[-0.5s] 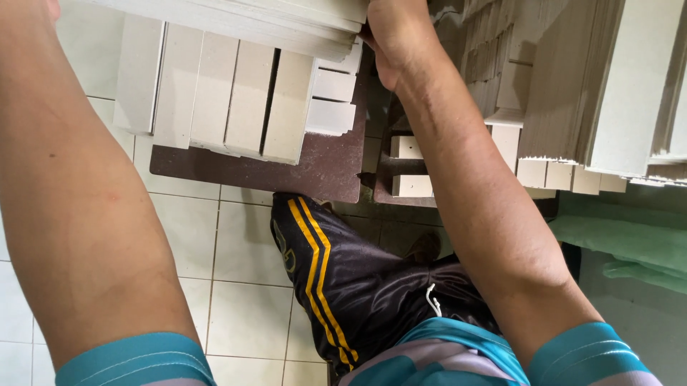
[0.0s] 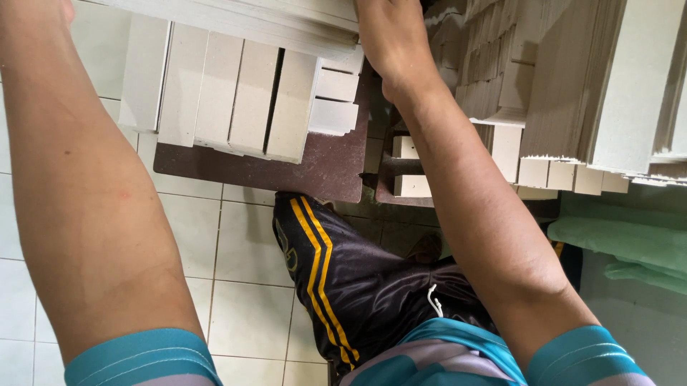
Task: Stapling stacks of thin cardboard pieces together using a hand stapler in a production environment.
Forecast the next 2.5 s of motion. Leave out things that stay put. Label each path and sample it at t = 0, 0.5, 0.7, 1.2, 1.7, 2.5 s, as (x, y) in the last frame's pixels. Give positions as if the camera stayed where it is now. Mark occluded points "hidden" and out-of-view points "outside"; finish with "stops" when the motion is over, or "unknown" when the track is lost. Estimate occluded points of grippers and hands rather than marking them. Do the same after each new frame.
stack of white cardboard strips: (221, 13) (220, 14) (218, 9) (214, 7) outside outside

